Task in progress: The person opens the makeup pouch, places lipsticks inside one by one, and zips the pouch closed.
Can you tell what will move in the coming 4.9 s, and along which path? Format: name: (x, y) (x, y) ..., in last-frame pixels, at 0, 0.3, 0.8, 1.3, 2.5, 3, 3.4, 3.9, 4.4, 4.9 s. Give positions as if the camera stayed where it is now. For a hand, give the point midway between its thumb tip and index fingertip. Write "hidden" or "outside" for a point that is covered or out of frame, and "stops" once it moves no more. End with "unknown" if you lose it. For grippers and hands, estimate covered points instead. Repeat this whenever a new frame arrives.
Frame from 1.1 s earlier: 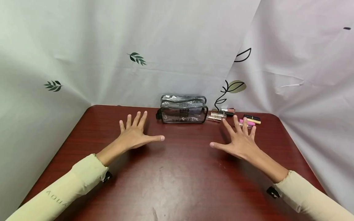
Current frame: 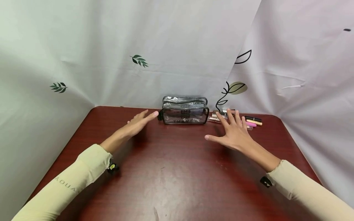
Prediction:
left hand: (149, 111) (150, 109) (153, 109) (155, 108) (158, 111) (158, 112) (157, 112) (157, 110) (158, 109) (156, 106)

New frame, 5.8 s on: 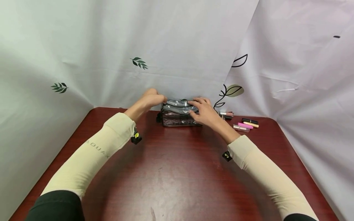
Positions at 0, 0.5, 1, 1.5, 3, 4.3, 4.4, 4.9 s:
left hand: (157, 98) (161, 100) (167, 104) (173, 104) (175, 102) (171, 105) stops
right hand: (187, 106) (186, 106) (186, 106) (186, 106) (186, 106) (179, 111) stops

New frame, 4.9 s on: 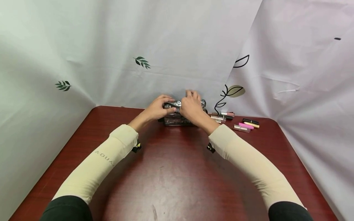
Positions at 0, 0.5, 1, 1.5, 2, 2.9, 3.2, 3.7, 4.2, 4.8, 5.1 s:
right hand: (182, 108) (182, 109) (184, 108) (189, 108) (196, 104) (209, 104) (210, 107) (207, 113) (207, 115) (212, 117) (221, 114)

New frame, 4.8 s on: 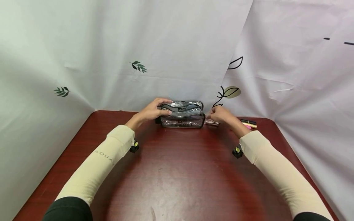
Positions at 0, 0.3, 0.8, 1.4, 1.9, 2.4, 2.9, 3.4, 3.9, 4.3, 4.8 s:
black lipstick tube: (248, 122) (248, 122) (248, 122) (248, 122) (248, 122) (247, 121) (248, 121) (249, 118) (247, 117) (242, 115) (235, 114)
right hand: (209, 118) (218, 115) (239, 118) (252, 120) (253, 121) (254, 122) (254, 121) (255, 118) (253, 117) (249, 116) (241, 115)

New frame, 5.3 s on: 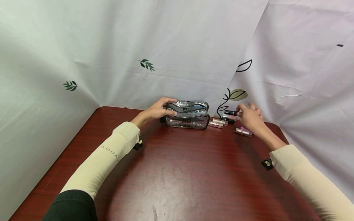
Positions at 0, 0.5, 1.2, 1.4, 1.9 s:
black lipstick tube: (232, 113) (221, 109) (204, 107) (202, 106) (198, 108)
right hand: (236, 113) (225, 109) (207, 106) (205, 106) (199, 107)

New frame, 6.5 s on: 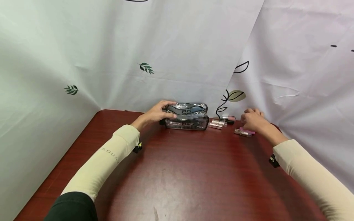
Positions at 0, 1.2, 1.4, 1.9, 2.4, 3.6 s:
gold lipstick tube: hidden (252, 129) (252, 129) (252, 128) (252, 128) (244, 122)
right hand: (242, 126) (258, 130) (258, 130) (258, 131) (258, 131) (247, 123)

